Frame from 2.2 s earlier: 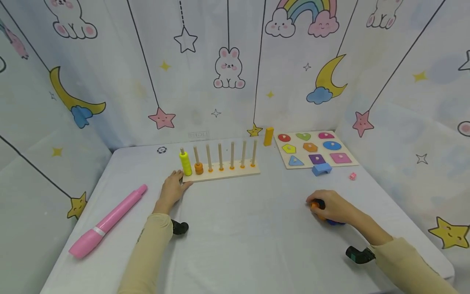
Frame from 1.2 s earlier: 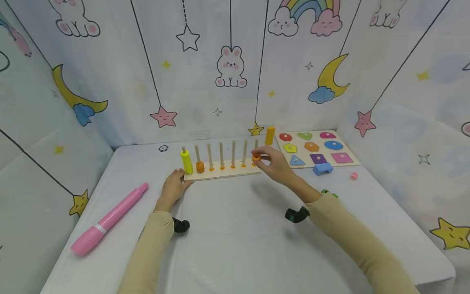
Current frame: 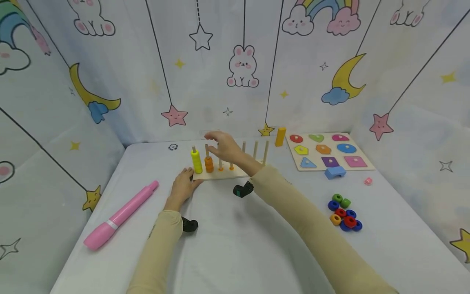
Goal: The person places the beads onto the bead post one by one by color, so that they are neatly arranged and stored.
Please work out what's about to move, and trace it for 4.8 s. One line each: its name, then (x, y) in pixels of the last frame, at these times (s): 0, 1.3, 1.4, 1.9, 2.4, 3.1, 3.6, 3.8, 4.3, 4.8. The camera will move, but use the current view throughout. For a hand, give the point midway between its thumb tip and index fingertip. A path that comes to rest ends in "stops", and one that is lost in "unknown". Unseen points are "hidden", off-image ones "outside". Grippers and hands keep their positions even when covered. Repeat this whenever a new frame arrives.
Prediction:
orange bead: (336, 220) (335, 218) (335, 217) (329, 214) (293, 178) (216, 144) (206, 144) (208, 156) stops
right hand: (208, 142) (330, 216) (332, 219) (328, 213) (291, 178) (214, 143) (204, 142) (205, 142) (239, 148) (301, 168)

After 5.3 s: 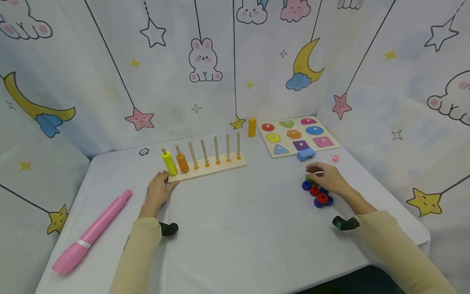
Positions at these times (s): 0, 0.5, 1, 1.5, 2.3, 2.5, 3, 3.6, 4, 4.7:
green bead: (309, 178) (305, 172) (244, 154) (194, 139) (194, 166) stops
green bead: (316, 184) (316, 184) (316, 184) (316, 184) (316, 184) (316, 184) (315, 183) (314, 182) (310, 178) (298, 170)
right hand: (309, 172) (304, 170) (244, 152) (193, 137) (214, 142) (246, 155) (302, 171) (313, 181) (312, 176) (296, 171)

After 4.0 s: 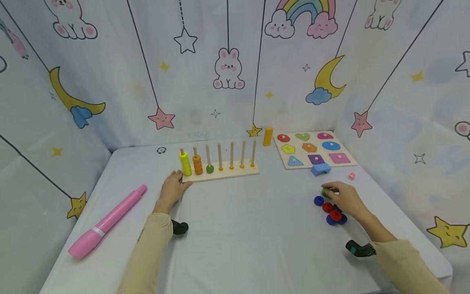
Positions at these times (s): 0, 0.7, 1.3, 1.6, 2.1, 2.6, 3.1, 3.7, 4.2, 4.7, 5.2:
green bead: (325, 192) (313, 183) (236, 150) (210, 143) (207, 143) (209, 165) stops
blue bead: (319, 201) (319, 201) (319, 201) (319, 201) (319, 201) (319, 201) (319, 201) (319, 201) (316, 198) (284, 170) (235, 145)
right hand: (327, 191) (312, 184) (234, 150) (208, 143) (205, 144) (207, 144) (252, 166) (311, 189) (314, 196) (282, 169) (233, 145)

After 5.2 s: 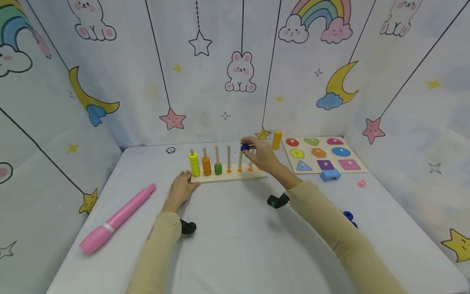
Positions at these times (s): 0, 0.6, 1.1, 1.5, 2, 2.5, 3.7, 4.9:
blue bead: (245, 147) (229, 150) (229, 170) stops
blue bead: (347, 216) (347, 216) (347, 216) (347, 216) (347, 216) (347, 215) (307, 184) (229, 165)
right hand: (243, 147) (227, 143) (255, 152) (302, 175) (336, 200) (347, 212) (307, 182) (236, 143)

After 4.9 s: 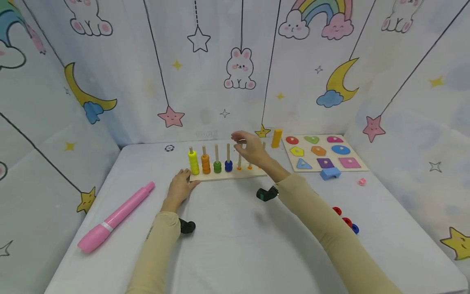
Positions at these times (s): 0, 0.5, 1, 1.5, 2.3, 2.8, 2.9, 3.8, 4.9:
blue bead: (355, 229) (355, 229) (355, 229) (351, 230) (350, 219) (293, 176) (275, 167) (227, 151) (228, 159)
red bead: (347, 221) (347, 221) (347, 221) (345, 248) (339, 267) stops
right hand: (235, 141) (280, 168) (336, 201) (353, 223) (353, 216) (295, 174) (278, 166) (229, 139) (323, 191)

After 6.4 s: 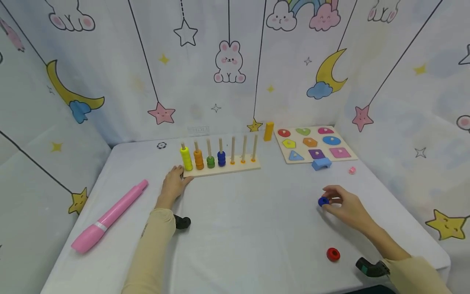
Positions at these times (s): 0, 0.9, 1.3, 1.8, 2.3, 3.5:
blue bead: (323, 202) (230, 140) (220, 137) (221, 151) stops
red bead: (326, 200) (326, 200) (326, 200) hidden hidden (298, 185)
right hand: (324, 199) (229, 138) (219, 136) (239, 141) (301, 181) (297, 184)

